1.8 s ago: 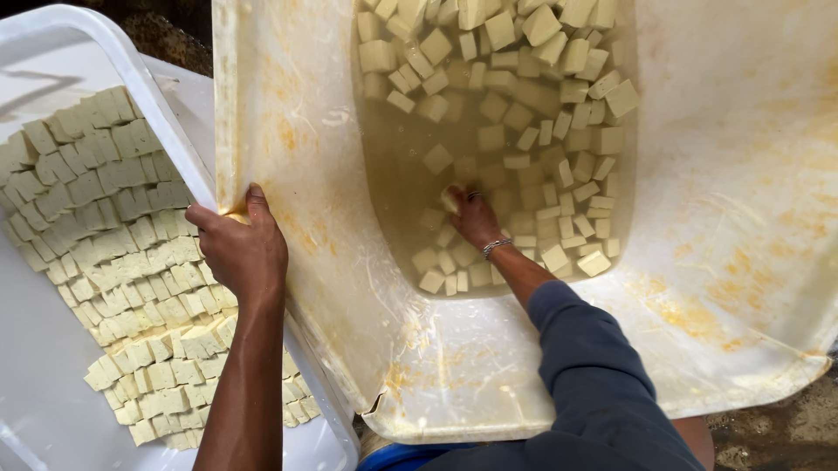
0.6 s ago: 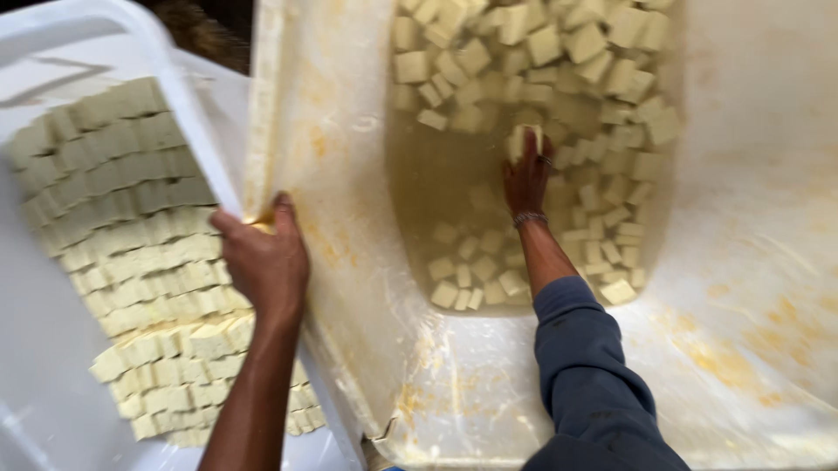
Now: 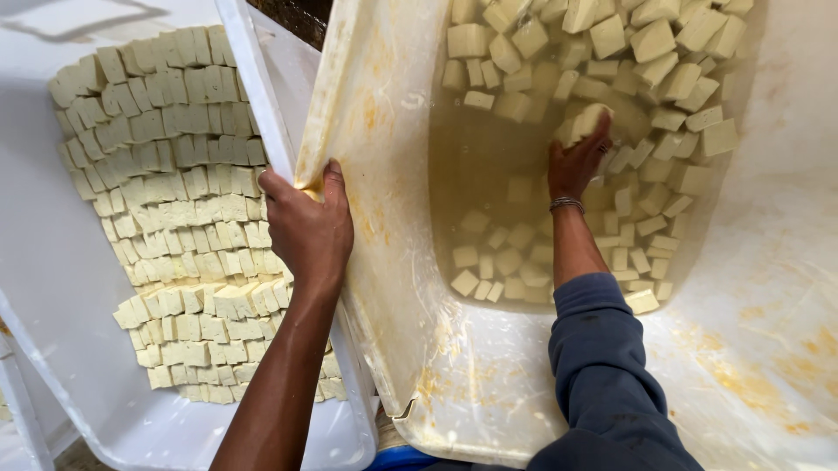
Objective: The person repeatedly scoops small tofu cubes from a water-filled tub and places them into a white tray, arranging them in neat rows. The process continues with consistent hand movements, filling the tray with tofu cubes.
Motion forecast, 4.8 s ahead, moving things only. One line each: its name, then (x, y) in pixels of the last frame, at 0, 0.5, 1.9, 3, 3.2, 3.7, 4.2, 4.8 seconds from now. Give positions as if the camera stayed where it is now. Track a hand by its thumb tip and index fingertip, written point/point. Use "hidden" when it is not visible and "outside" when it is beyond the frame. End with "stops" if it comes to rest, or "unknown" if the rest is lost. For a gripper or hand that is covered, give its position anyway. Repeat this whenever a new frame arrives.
bunch of pale tofu cubes: hidden hidden hidden hidden hidden (585, 172) (580, 136) (573, 103)
left hand: (336, 167)/(286, 182) (354, 176)/(303, 182) (209, 289)/(238, 288) (261, 211)/(202, 213) (271, 215)/(214, 214) (279, 213)/(214, 210) (280, 207)/(216, 203) (291, 212)/(223, 207)
right hand: (555, 146)/(608, 120) (584, 146)/(579, 84) (265, 306)/(266, 301) (582, 172)/(604, 160) (569, 171)/(595, 162) (572, 182)/(590, 161) (570, 153)/(583, 121) (547, 119)/(583, 87)

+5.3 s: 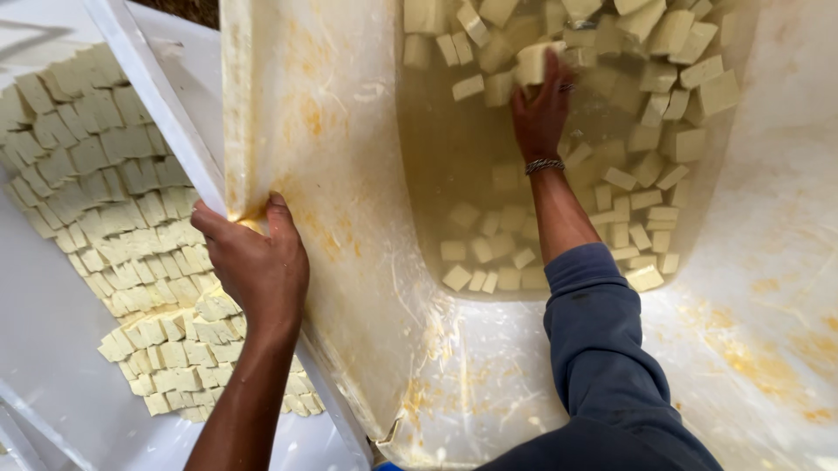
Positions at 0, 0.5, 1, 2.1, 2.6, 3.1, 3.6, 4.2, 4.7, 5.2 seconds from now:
bunch of pale tofu cubes: (540, 63) (526, 86) (523, 70) (83, 367) hidden hidden hidden hidden hidden hidden
left hand: (277, 199)/(207, 200) (283, 191)/(212, 192) (284, 191)/(213, 191) (10, 379)/(25, 363) (52, 358)/(112, 347) (60, 358)/(128, 376) (81, 360)/(134, 376) (172, 310)/(112, 280) (179, 294)/(99, 289) (193, 302)/(117, 296)
right hand: (520, 96)/(551, 58) (535, 111)/(529, 66) (508, 98)/(531, 53) (106, 388)/(47, 342) (168, 360)/(157, 344) (149, 380)/(156, 350) (155, 366)/(169, 346) (416, 356)/(404, 339) (565, 237)/(556, 226) (530, 228)/(539, 212)

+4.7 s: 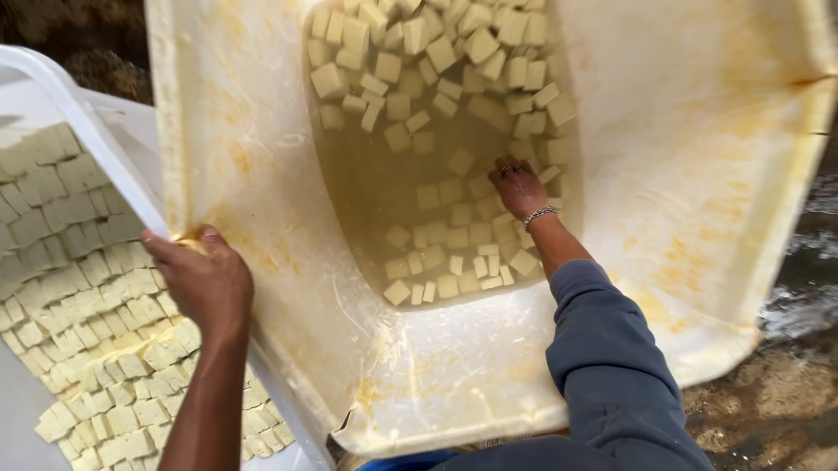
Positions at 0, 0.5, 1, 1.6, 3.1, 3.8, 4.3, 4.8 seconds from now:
bunch of pale tofu cubes: hidden hidden (472, 163) (456, 181) (426, 197) (320, 355) outside outside
left hand: (209, 235)/(142, 239) (220, 243)/(157, 244) (222, 242)/(162, 240) (214, 239)/(154, 232) (238, 228)/(165, 230) (224, 330)/(194, 301) outside outside
right hand: (502, 186)/(493, 179) (475, 192)/(479, 178) (472, 178)/(475, 160) (465, 198)/(453, 179) (442, 212)/(424, 192) (312, 389)/(339, 329) outside outside

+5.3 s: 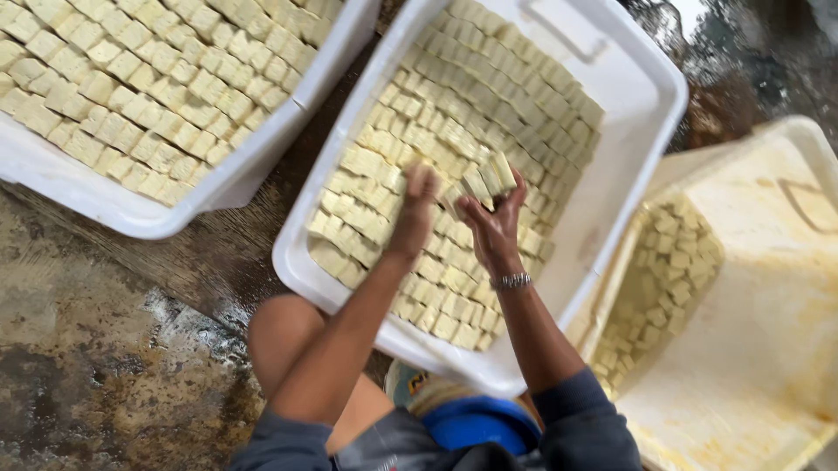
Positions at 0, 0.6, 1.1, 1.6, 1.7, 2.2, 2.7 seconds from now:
left hand: (426, 174)/(421, 157) (248, 97)/(271, 88) (298, 108)/(309, 93) (343, 128)/(345, 118) (353, 134)/(354, 125) (556, 244)/(551, 200) (575, 207)/(586, 162)
right hand: (463, 202)/(505, 169) (390, 158)/(357, 128) (339, 167)/(353, 137) (446, 148)/(450, 114) (520, 188)/(515, 171) (665, 371)/(667, 362) (569, 316)/(564, 306)

